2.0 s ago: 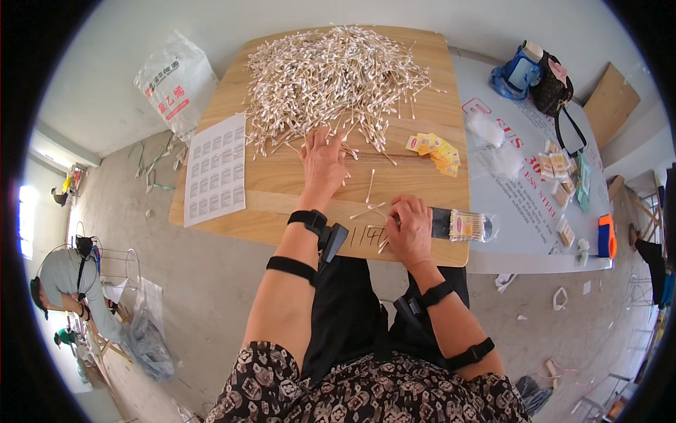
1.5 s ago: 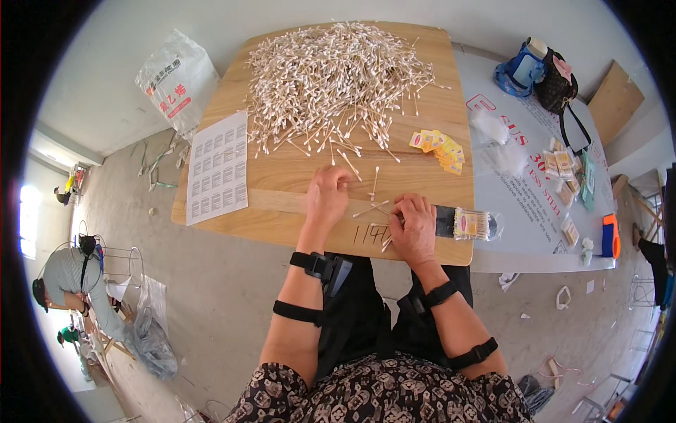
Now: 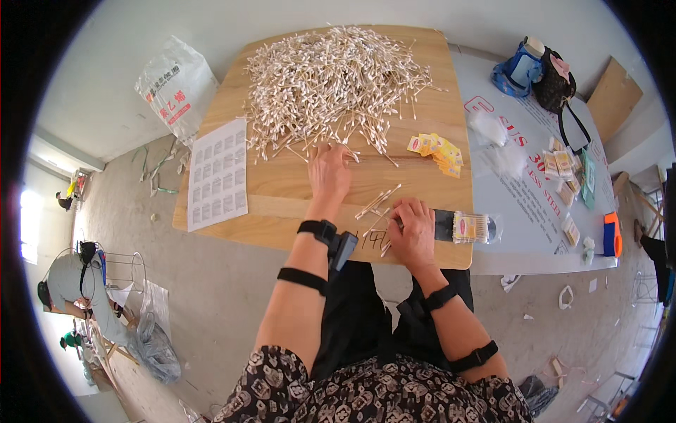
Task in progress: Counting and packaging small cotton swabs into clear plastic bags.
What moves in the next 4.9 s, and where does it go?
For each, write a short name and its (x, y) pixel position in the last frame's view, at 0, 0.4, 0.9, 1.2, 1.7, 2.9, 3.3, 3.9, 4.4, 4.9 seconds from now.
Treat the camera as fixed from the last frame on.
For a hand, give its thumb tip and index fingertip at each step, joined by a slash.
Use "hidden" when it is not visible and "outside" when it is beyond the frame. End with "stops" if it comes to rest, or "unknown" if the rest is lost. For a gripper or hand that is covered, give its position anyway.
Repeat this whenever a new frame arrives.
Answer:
small bunch of cotton swabs: (377, 205) (377, 205) (381, 221) (377, 218) (388, 220) (393, 215) (408, 217) (409, 215) (409, 223) (411, 221)
left hand: (349, 161)/(349, 158) (359, 174)/(360, 173) (371, 201)/(372, 194) (352, 151)/(352, 143) (380, 189)/(376, 188) (359, 191)/(352, 176) (408, 211)/(392, 177) (406, 224)/(390, 192) (385, 195)/(387, 181) (410, 249)/(392, 204)
right hand: (395, 221)/(399, 218) (395, 222)/(398, 218) (396, 214)/(401, 198) (395, 216)/(401, 200) (408, 211)/(410, 198) (444, 188)/(434, 175) (453, 190)/(435, 179) (448, 190)/(433, 179) (439, 192)/(423, 183) (439, 194)/(425, 184)

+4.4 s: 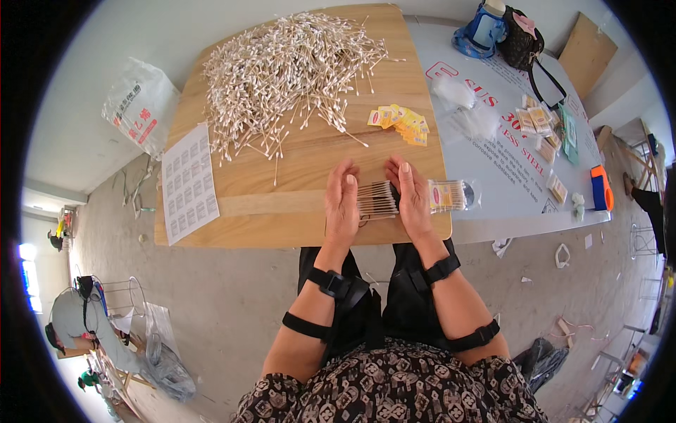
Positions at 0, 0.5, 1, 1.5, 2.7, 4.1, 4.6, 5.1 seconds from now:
small bunch of cotton swabs: (376, 200) (378, 198) (383, 197) (384, 195) (379, 195) (381, 196) (381, 196) (396, 194)
left hand: (350, 175)/(351, 161) (386, 226)/(360, 183) (383, 188)/(358, 153) (399, 219)/(377, 179) (380, 232)/(368, 188) (385, 220)/(371, 179) (389, 223)/(373, 180) (403, 222)/(387, 181)
right hand: (405, 163)/(389, 158) (406, 166)/(392, 158) (419, 164)/(401, 154) (423, 167)/(404, 155) (397, 206)/(398, 199) (390, 207)/(385, 176) (388, 206)/(384, 182) (438, 201)/(449, 174)

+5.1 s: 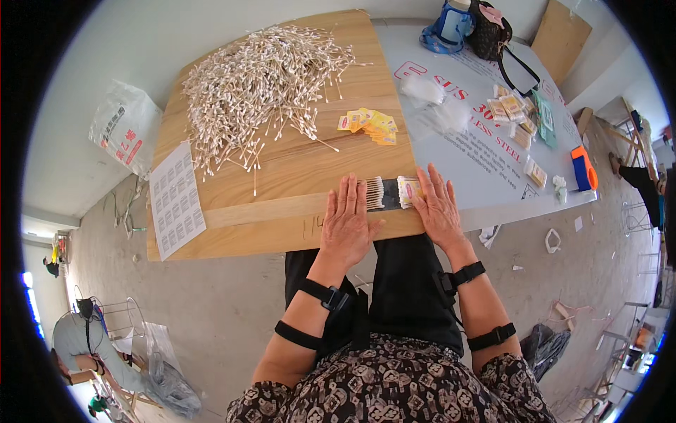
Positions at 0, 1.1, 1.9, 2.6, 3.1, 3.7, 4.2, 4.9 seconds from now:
small bunch of cotton swabs: (370, 194) (385, 194) hidden hidden hidden hidden hidden hidden
left hand: (380, 220)/(360, 182) (364, 173)/(359, 162) (366, 169)/(377, 157) (389, 185)/(381, 166) (386, 189)/(378, 169) (396, 184)/(393, 164) (377, 165)/(388, 173) (395, 173)/(401, 183)
right hand: (412, 197)/(422, 169) (444, 173)/(427, 176) (430, 173)/(414, 179) (441, 176)/(427, 174) (420, 203)/(432, 166) (413, 209)/(410, 180) (414, 208)/(418, 165) (413, 207)/(416, 168)

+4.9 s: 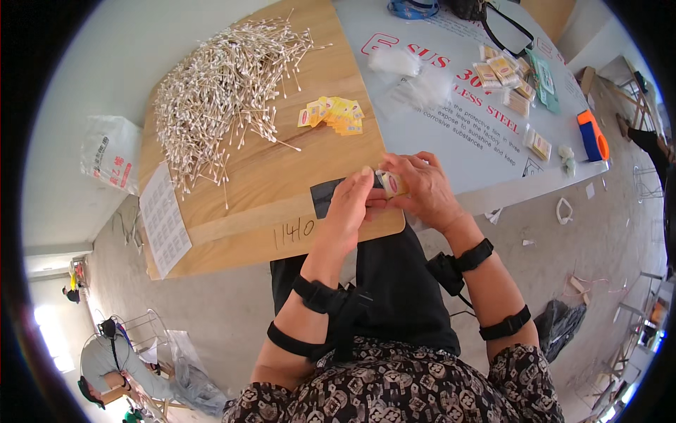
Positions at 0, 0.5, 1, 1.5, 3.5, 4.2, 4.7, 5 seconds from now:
clear swab bag with yellow label: (393, 185) (395, 184) (413, 179) (410, 177) (377, 197) (346, 218) (334, 215) (360, 239)
left hand: (362, 168)/(375, 175) (371, 167)/(367, 162) (424, 221)/(408, 173) (430, 214)/(409, 168) (354, 205)/(356, 204) (330, 215)/(328, 214) (325, 230)/(321, 230) (329, 248)/(326, 246)
right hand: (391, 200)/(388, 158) (392, 203)/(390, 156) (461, 180)/(414, 166) unknown

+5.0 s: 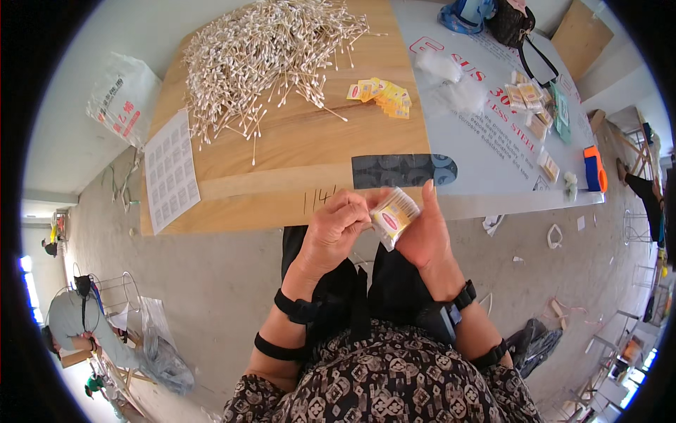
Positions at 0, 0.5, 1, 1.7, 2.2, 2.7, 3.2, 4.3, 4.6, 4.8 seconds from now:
clear swab bag with yellow label: (394, 217) (394, 214) (391, 215) (389, 220) (386, 217) (386, 211) (391, 216) (377, 189) stops
left hand: (363, 220)/(365, 216) (368, 226)/(371, 212) (367, 223)/(368, 211) (372, 221)/(372, 207) (368, 221)/(370, 206) (366, 212)/(369, 206) (375, 221)/(380, 206) (359, 187)/(360, 188) (371, 191)/(374, 179) (373, 189)/(374, 180)
right hand: (424, 181)/(381, 191) (434, 172)/(414, 166) (430, 174)/(413, 165) (415, 181)/(411, 165) (396, 197)/(403, 169) (386, 203)/(397, 168) (393, 195)/(382, 183) (389, 195)/(395, 192) (387, 189)/(389, 183) (381, 190)/(382, 179)

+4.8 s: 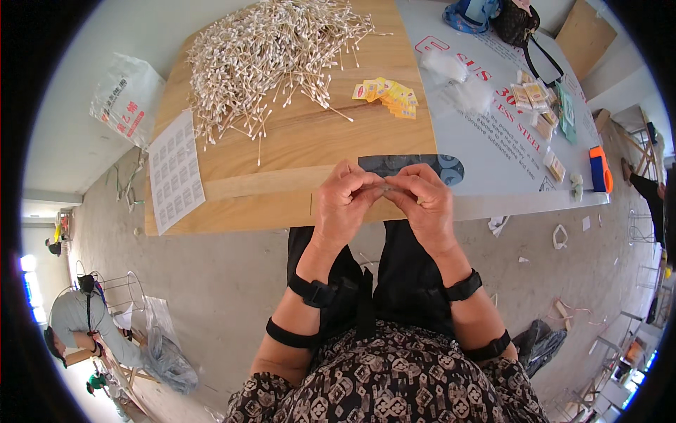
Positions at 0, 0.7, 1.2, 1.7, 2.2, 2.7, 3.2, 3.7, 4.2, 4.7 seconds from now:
left hand: (380, 190)/(380, 181) (366, 180)/(367, 178) (376, 185)/(377, 179) (361, 176)/(370, 176) (353, 176)/(362, 169) (357, 181)/(361, 179) (354, 186)/(359, 179) (379, 193)/(382, 169) (374, 194)/(381, 179) (377, 189)/(382, 182)
right hand: (388, 191)/(389, 180) (396, 185)/(400, 182) (391, 185)/(396, 181) (396, 183)/(399, 179) (397, 178)/(400, 173) (376, 183)/(380, 180) (406, 182)/(408, 178) (407, 189)/(411, 186) (394, 196)/(392, 178) (395, 192)/(397, 184)

